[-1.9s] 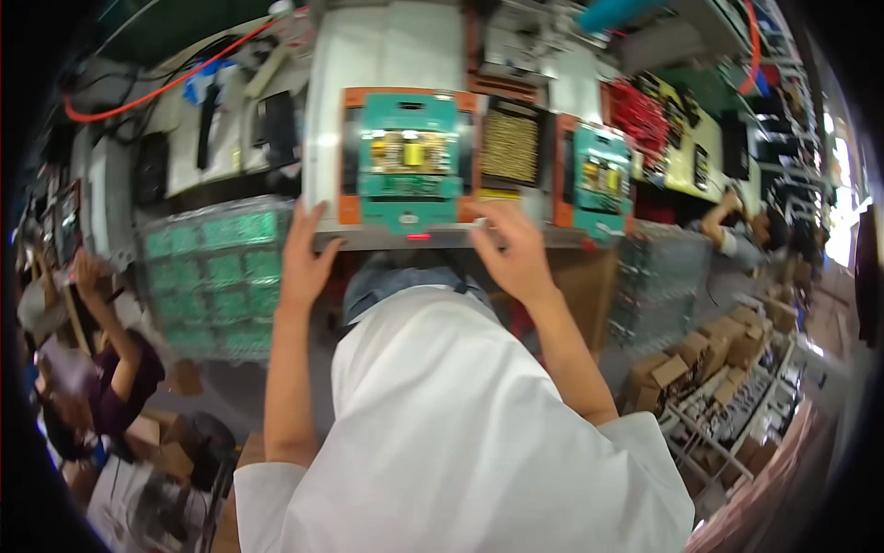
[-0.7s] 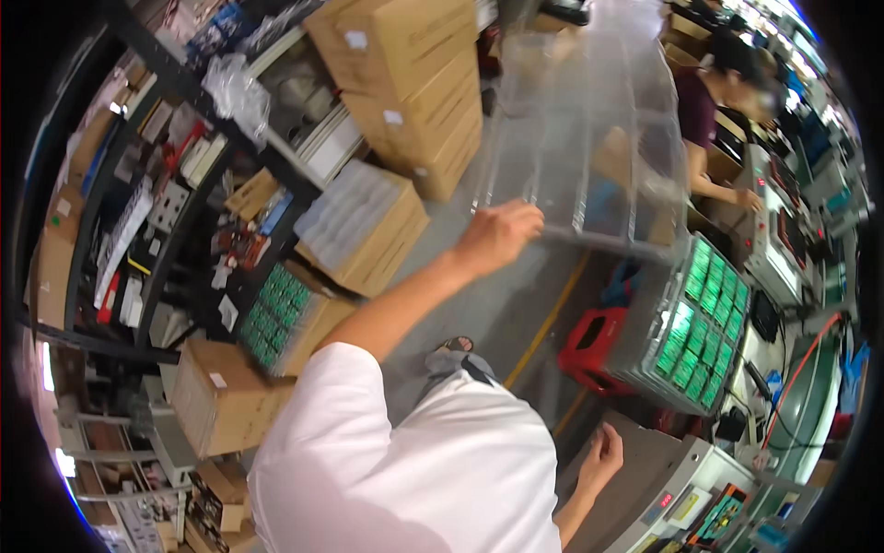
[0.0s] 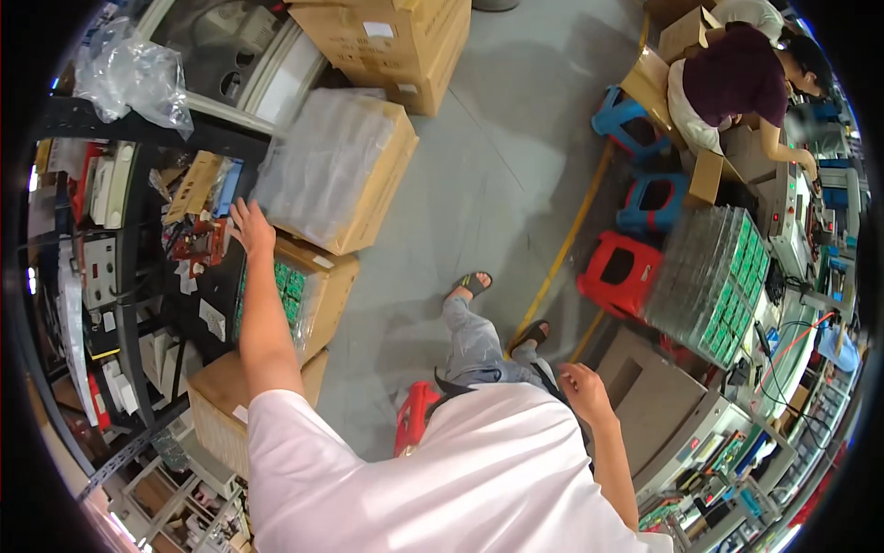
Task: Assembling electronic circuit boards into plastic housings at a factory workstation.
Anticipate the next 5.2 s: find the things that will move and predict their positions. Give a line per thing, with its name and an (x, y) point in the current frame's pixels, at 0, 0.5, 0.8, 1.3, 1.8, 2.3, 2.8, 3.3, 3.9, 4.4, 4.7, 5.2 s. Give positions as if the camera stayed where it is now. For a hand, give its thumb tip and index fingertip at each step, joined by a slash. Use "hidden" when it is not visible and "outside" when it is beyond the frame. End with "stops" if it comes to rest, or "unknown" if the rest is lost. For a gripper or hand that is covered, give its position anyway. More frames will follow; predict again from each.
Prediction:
teal hinged fixture lid: (644, 515) (644, 515) (644, 515) (644, 515) (644, 515) (644, 515) (644, 515) (644, 515) (672, 504) (682, 540) stops
black housing with circuit boards: (645, 515) (645, 515) (645, 515) (645, 515) (645, 515) (645, 515) (645, 515) (645, 515) (645, 515) (662, 496) (654, 493) (651, 492)
yellow and green power board: hidden hidden hidden (679, 295) (688, 222) (695, 270) stops
left hand: (265, 222)/(263, 204) (404, 232)/(402, 220) (529, 292)/(533, 286) (633, 264)/(654, 255) (653, 144)/(655, 156) (693, 194)/(693, 192) (623, 453)/(630, 452) (615, 469)/(620, 473) (625, 445)/(626, 447) (640, 460)/(650, 439) stops
right hand: (565, 380)/(562, 369) (558, 393)/(556, 382) (545, 413)/(546, 401) (555, 456)/(560, 449) (603, 407)/(607, 399) (579, 460)/(582, 460) (535, 521)/(535, 519) (585, 476)/(598, 482) (637, 483)/(642, 482) (643, 492)/(649, 494) (616, 488)/(617, 486) (618, 490)/(617, 491)

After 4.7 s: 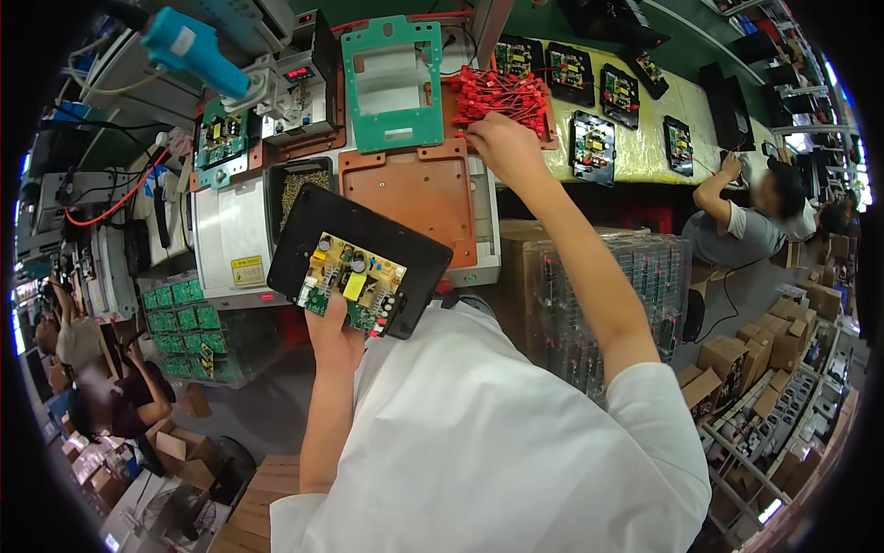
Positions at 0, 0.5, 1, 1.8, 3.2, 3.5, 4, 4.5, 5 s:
black housing with circuit boards: (359, 263) (366, 259) (369, 220) (372, 219) hidden hidden hidden hidden hidden
red connector wire: hidden (473, 121) (463, 196) (430, 224) hidden hidden hidden hidden hidden
black plastic housing: (144, 227) (144, 227) (144, 227) (144, 227) (144, 227) (173, 218) (159, 246) (633, 238) (657, 238)
left hand: (338, 297)/(325, 255) (349, 286)/(337, 250) (372, 255)/(356, 218) (381, 257)/(353, 225) (182, 234)/(178, 229) (183, 232)/(168, 227) (155, 287)/(142, 274) (569, 254)/(592, 234) (592, 257)/(598, 241)
right hand: (474, 138)/(473, 132) (478, 129)/(482, 124) (472, 203)/(465, 191) (439, 225)/(438, 218) (682, 163)/(678, 153) (713, 237)/(713, 228) (731, 305)/(732, 295) (712, 357)/(713, 351) (724, 313)/(729, 311)

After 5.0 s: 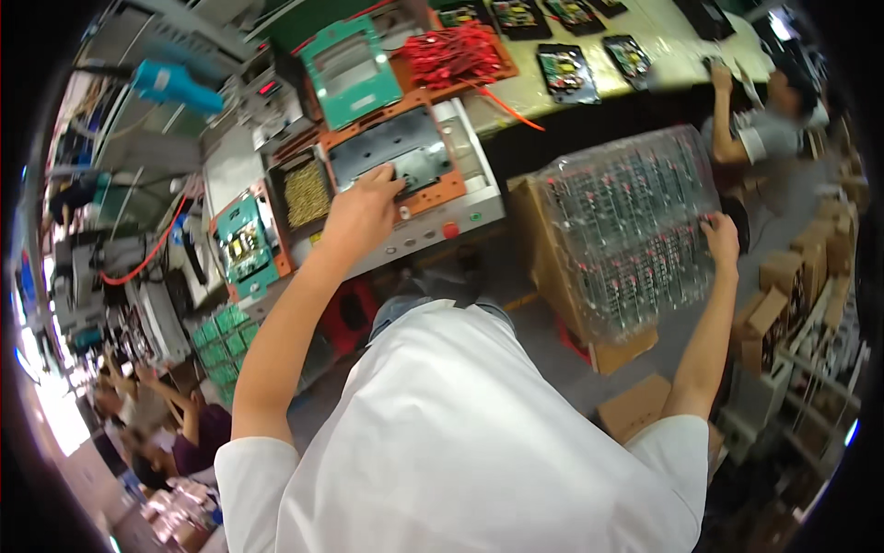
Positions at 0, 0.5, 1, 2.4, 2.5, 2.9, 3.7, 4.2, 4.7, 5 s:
black plastic housing: (389, 155) (330, 164) stops
narrow green circuit board: (709, 221) (420, 209) (372, 182) (315, 124) stops
yellow and green power board: (179, 338) (179, 338) (179, 338) (275, 340) (284, 339) (247, 321) (243, 270) (339, 176) (305, 105) (305, 105)
left hand: (391, 201)/(399, 184) (442, 232)/(442, 202) (390, 200)/(387, 181) (294, 342)/(272, 334) (302, 343)/(281, 334) (269, 323)/(270, 307) (378, 251)/(380, 204) (387, 198)/(375, 179) (357, 200)/(346, 185) (275, 277)/(270, 269)
right hand: (705, 223)/(711, 219) (480, 179)/(475, 166) (427, 177)/(421, 154) (471, 124)/(464, 115) (452, 143)/(447, 137) (359, 291)/(315, 275) (422, 249)/(394, 215) (420, 177)/(409, 153) (426, 210)/(432, 206) (433, 231)/(450, 240)

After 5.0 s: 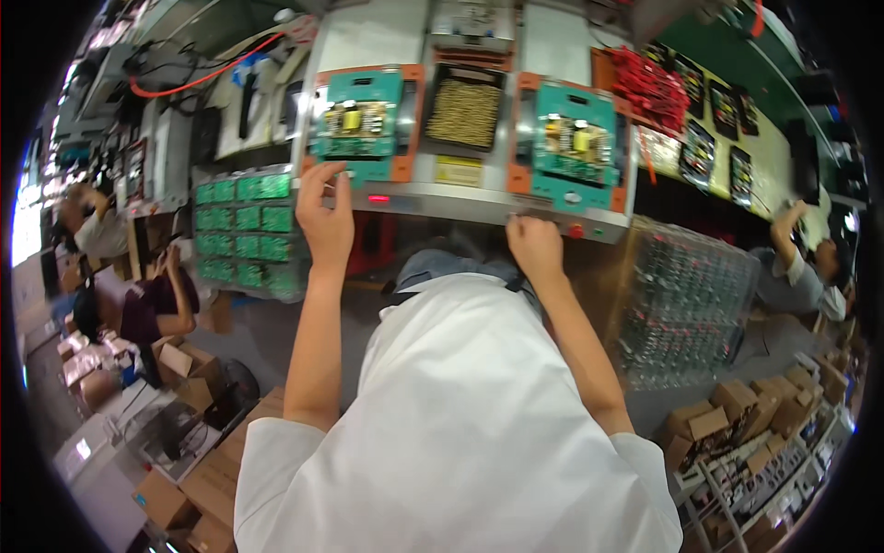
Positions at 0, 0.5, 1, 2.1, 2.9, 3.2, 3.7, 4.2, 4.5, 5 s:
teal hinged fixture lid: (356, 124) (379, 125) (409, 13) (389, 34) stops
black housing with circuit boards: (356, 120) (356, 120) (356, 120) (431, 197) (475, 207) (475, 205) (460, 213) (492, 179) (509, 167) (516, 159)
red connector wire: hidden hidden hidden hidden (598, 74) (603, 47) (633, 54) (679, 46) (568, 180) (586, 190)
left hand: (345, 178)/(344, 167) (411, 179)/(405, 164) outside (387, 236)/(378, 199) (425, 241)/(407, 205) (435, 238)/(411, 202) (428, 242)/(404, 207) (459, 216)/(448, 181) (488, 213)/(473, 181) (507, 216)/(494, 184)
right hand: (512, 217)/(518, 232) (520, 226)/(524, 234) (466, 110)/(463, 98) (626, 138)/(629, 133) (604, 78)/(604, 75) (603, 54)/(601, 48) (632, 57)/(633, 54) (674, 55)/(662, 36) (573, 194)/(561, 178) (584, 194)/(585, 181)

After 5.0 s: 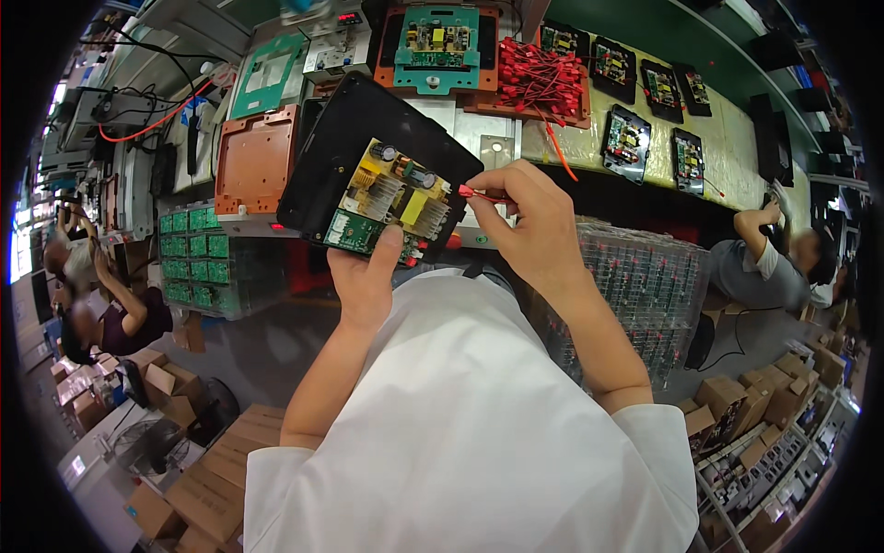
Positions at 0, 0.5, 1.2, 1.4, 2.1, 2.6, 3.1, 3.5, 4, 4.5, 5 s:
black housing with circuit boards: (378, 174) (379, 174) (550, 190) (618, 151) (575, 134) (575, 134) (575, 134) (575, 134) (575, 134) (575, 134) hidden
red connector wire: (481, 195) (459, 192) (599, 228) hidden hidden hidden hidden hidden hidden hidden hidden
black plastic housing: (185, 154) (185, 154) (185, 154) (185, 154) (185, 154) (185, 154) (154, 166) (258, 176) (239, 147) (220, 146) (219, 148)
narrow green circuit board: hidden hidden hidden hidden hidden hidden hidden hidden (664, 390) (705, 345) (196, 182)
left hand: (393, 228)/(386, 198) (410, 235)/(384, 197) (494, 200)/(501, 195) (493, 250)/(503, 244) (468, 249)/(487, 226) (194, 157)/(187, 151) (149, 170)/(143, 170) (260, 213)/(273, 195) (219, 178)/(228, 168) (209, 175)/(212, 158) (259, 169)/(268, 156)
right hand: (479, 199)/(478, 185) (463, 199)/(460, 188) (586, 224)/(586, 197) (630, 178)/(643, 168) (641, 188)/(641, 179) (671, 248)/(675, 240) (609, 293)/(616, 279) (567, 367)/(575, 358) (666, 387)/(670, 385) (702, 360)/(722, 350) (304, 165)/(302, 155)

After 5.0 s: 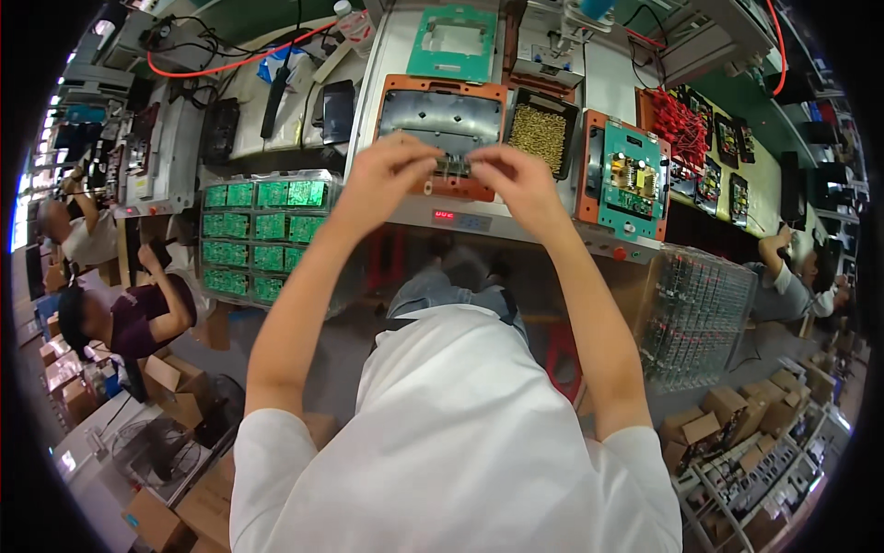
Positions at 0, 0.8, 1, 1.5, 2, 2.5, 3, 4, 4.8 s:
teal hinged fixture lid: (453, 41) (453, 41) (453, 41) (474, 147) (462, 132) stops
narrow green circuit board: (453, 165) (484, 171) (484, 170) (464, 157) stops
yellow and green power board: (307, 194) (307, 194) (307, 194) (307, 194) (348, 187) (353, 190) (365, 173) (472, 119) (472, 119)
left hand: (427, 165)/(435, 153) (466, 188)/(476, 172) (462, 178)/(469, 160) (459, 194)/(430, 213) (368, 196)/(359, 179) (353, 199)/(358, 184) (377, 147)/(387, 154) (394, 179)/(386, 150) (327, 209)/(314, 185)
right hand: (478, 170)/(471, 160) (528, 194)/(522, 178) (546, 91)/(556, 73) (532, 164)/(527, 152) (515, 195)/(523, 186) (540, 212)/(536, 197) (475, 206)/(473, 173) (518, 174)/(526, 148) (637, 376)/(651, 375)

